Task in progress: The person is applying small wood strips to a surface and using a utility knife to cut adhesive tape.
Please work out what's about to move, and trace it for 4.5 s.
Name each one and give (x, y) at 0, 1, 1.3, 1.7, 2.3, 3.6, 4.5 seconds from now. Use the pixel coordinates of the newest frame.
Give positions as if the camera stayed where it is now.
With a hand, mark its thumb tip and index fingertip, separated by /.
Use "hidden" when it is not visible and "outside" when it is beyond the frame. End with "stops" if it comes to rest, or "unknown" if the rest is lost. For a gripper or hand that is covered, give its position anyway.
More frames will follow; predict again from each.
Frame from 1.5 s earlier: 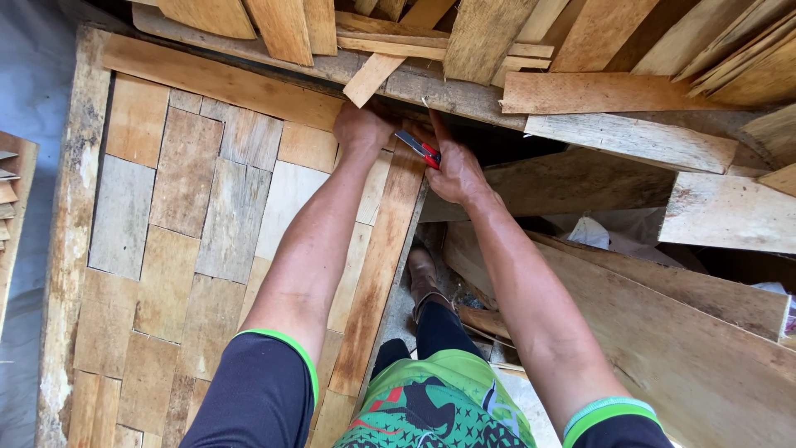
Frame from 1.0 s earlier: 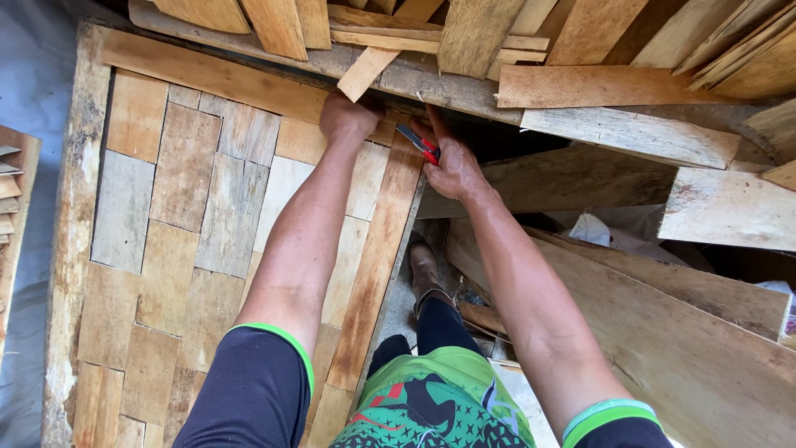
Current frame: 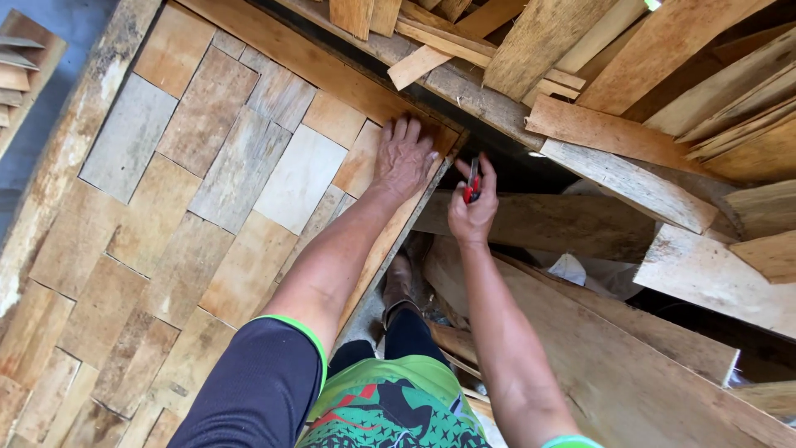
red utility knife: (473, 185) (479, 259) (476, 259) (485, 264) (435, 269) (183, 447) outside
left hand: (436, 156)/(426, 144) (439, 155)/(418, 116) (451, 158)/(437, 136) (445, 251)/(427, 201) (292, 447)/(262, 438) outside outside
right hand: (462, 186)/(482, 153) (471, 262)/(484, 230) (470, 263)/(480, 230) (470, 268)/(481, 237) (410, 258)/(418, 236) outside/(184, 442) outside

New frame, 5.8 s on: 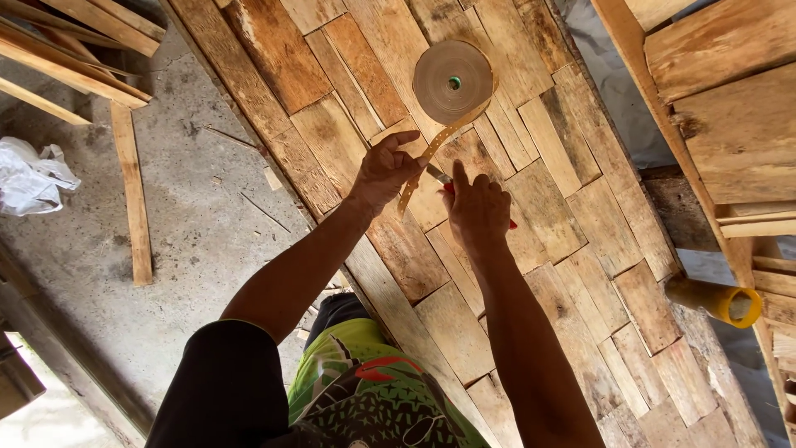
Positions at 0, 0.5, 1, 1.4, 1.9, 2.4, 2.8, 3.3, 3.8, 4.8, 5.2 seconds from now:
red utility knife: (453, 190) (458, 178) (453, 165) (474, 157) (557, 155) (528, 297) (575, 375) outside outside (739, 408) (726, 352)
short strip of perforated tape: hidden hidden hidden (429, 179) (423, 186) (482, 226) (496, 292) outside outside (726, 381) (697, 315)
left hand: (425, 161)/(419, 135) (431, 163)/(417, 132) (444, 172)/(445, 120) (453, 167)/(449, 160) (434, 187)/(444, 149) (485, 230)/(485, 202) (495, 324)/(494, 297) (549, 442)/(546, 442) outside (749, 375)/(747, 373) (719, 323)/(684, 285)
right hand: (445, 194)/(454, 159) (446, 182)/(459, 136) (448, 173)/(449, 140) (470, 169)/(476, 131) (554, 155)/(565, 147) (508, 286)/(511, 286) (566, 370)/(581, 375) outside/(585, 447) outside (716, 389)/(721, 390) (710, 340)/(718, 343)

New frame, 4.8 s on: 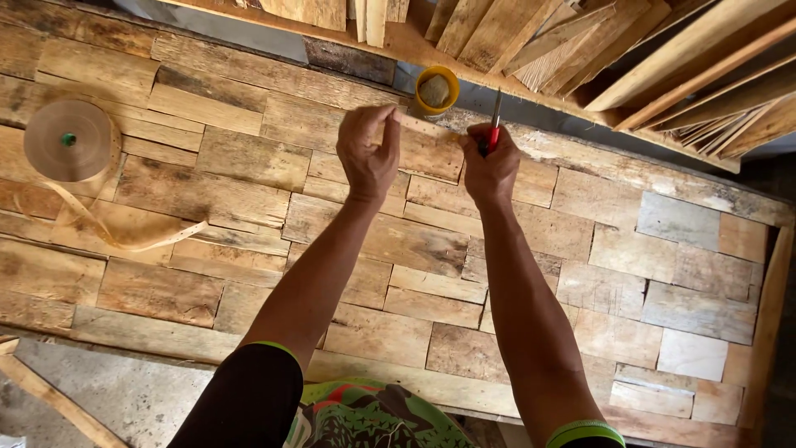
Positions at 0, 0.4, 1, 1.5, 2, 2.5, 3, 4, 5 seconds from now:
red utility knife: (494, 132) (466, 99) (461, 90) (484, 102) (517, 90) (467, 91) (498, 107) (493, 101) (519, 98)
short strip of perforated tape: (429, 128) (414, 99) (404, 87) (426, 100) (476, 80) (416, 89) (445, 105) (439, 103) (455, 105)
left hand: (396, 111)/(395, 110) (387, 93)/(358, 94) (429, 93)/(383, 102) (419, 88)/(375, 99) (403, 87)/(381, 97) (430, 88)/(390, 87) (418, 81)/(381, 88) (412, 87)/(405, 85) (417, 99)/(406, 93)
right hand: (461, 138)/(468, 134) (445, 105)/(455, 99) (443, 99)/(457, 91) (459, 112)/(475, 103) (491, 85)/(513, 67) (439, 97)/(460, 88) (470, 114)/(496, 100) (465, 111)/(486, 90) (513, 99)/(514, 94)

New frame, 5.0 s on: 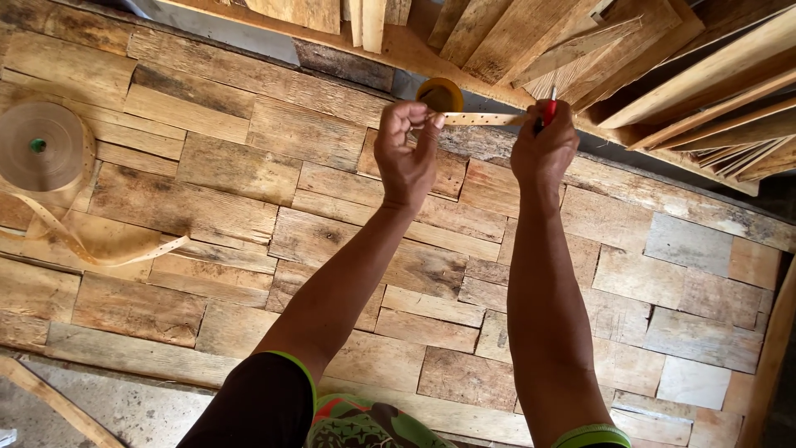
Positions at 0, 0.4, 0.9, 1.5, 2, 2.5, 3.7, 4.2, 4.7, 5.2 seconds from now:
red utility knife: (549, 112) (478, 152) (439, 153) (442, 153) (492, 153) (467, 155) (473, 185) (457, 300) (483, 337) (571, 396)
short strip of perforated tape: (479, 119) (443, 99) (443, 102) (406, 104) (426, 87) (430, 100) (339, 141) (421, 274) (455, 309) (535, 367)
left hand: (439, 115)/(427, 109) (406, 102)/(389, 99) (403, 103)/(384, 101) (369, 103)/(350, 99) (415, 72)/(401, 59) (387, 108)/(372, 108) (362, 137)/(332, 115) (419, 286)/(433, 231) (448, 322)/(473, 272) (529, 371)/(536, 368)
right hand: (542, 113)/(543, 108) (457, 140)/(473, 101) (434, 163)/(445, 95) (433, 161)/(447, 97) (466, 152)/(511, 101) (453, 158)/(479, 97) (451, 175)/(470, 139) (427, 287)/(452, 255) (459, 320)/(489, 291) (530, 372)/(571, 350)

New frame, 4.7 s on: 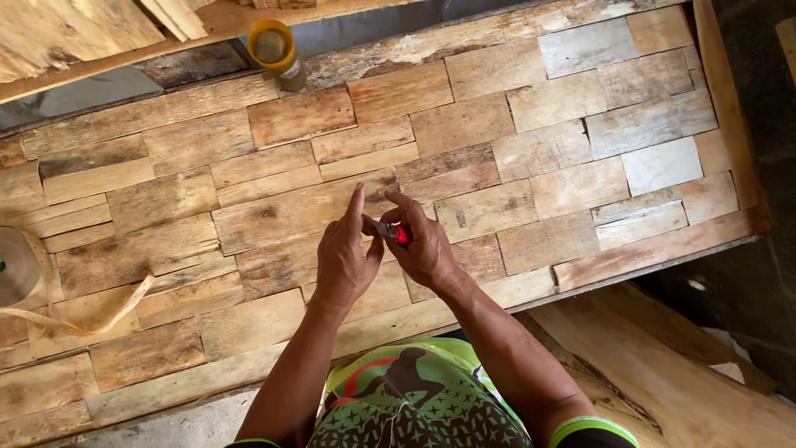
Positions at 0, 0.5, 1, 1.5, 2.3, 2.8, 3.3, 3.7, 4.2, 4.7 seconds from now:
red utility knife: (397, 233) (473, 241) (523, 247) (571, 235) (641, 129) (640, 143) stops
short strip of perforated tape: (371, 225) (468, 235) (508, 232) (494, 229) (583, 131) (616, 103) (650, 93) (710, 45) (720, 41) (706, 51)
long orange-brown wood strip: (729, 100) (729, 100) (729, 100) (729, 100) (729, 100) (729, 100) (729, 100) (729, 100) (729, 100) (757, 82)
left hand: (379, 241)/(359, 184) (468, 242)/(468, 236) (498, 239)/(501, 234) (496, 235)/(496, 236) (586, 123)/(582, 125) (617, 100)/(616, 99) (642, 79)/(639, 73) (701, 43)/(694, 30) (704, 22)/(733, 3) (658, 26)/outside
right hand: (385, 234)/(390, 193) (468, 242)/(489, 201) (517, 236)/(545, 208) (570, 222)/(597, 204) (658, 126)/(665, 116) (672, 102)/(678, 90) (711, 15)/(700, 13) (722, 34)/(713, 30) (728, 49)/(723, 55) (712, 55)/(712, 54)

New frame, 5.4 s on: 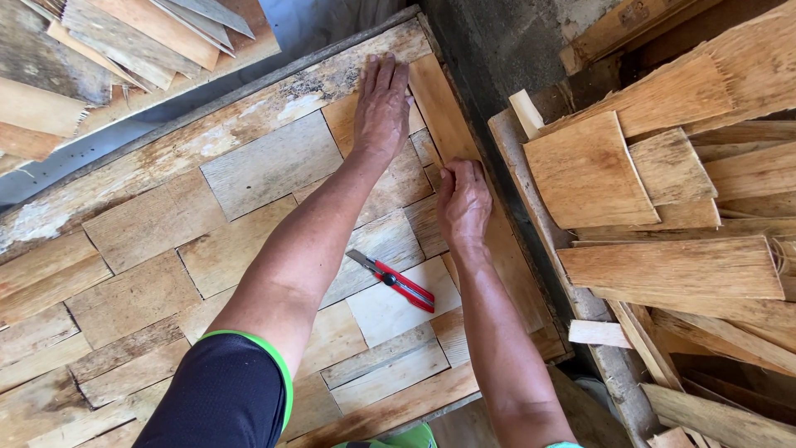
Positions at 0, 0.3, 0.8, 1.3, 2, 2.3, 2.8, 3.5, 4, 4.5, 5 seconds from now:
left hand: (405, 99)/(403, 62) (417, 101)/(403, 62) (427, 98)/(414, 53) (425, 89)/(413, 44) (426, 90)/(411, 42) (423, 85)/(409, 38) (426, 88)/(413, 39) (374, 69)/(413, 48) (383, 67)/(415, 48) (419, 87)/(413, 49) (426, 82)/(409, 31)
right hand: (447, 169)/(450, 165) (448, 169)/(452, 166) (450, 168)/(453, 164) (453, 167)/(455, 163) (455, 173)/(458, 169) (455, 175)/(458, 169) (458, 169)/(460, 165) (457, 172)/(460, 169) (456, 170)/(458, 165) (456, 172)/(459, 168) (463, 172)/(464, 166)

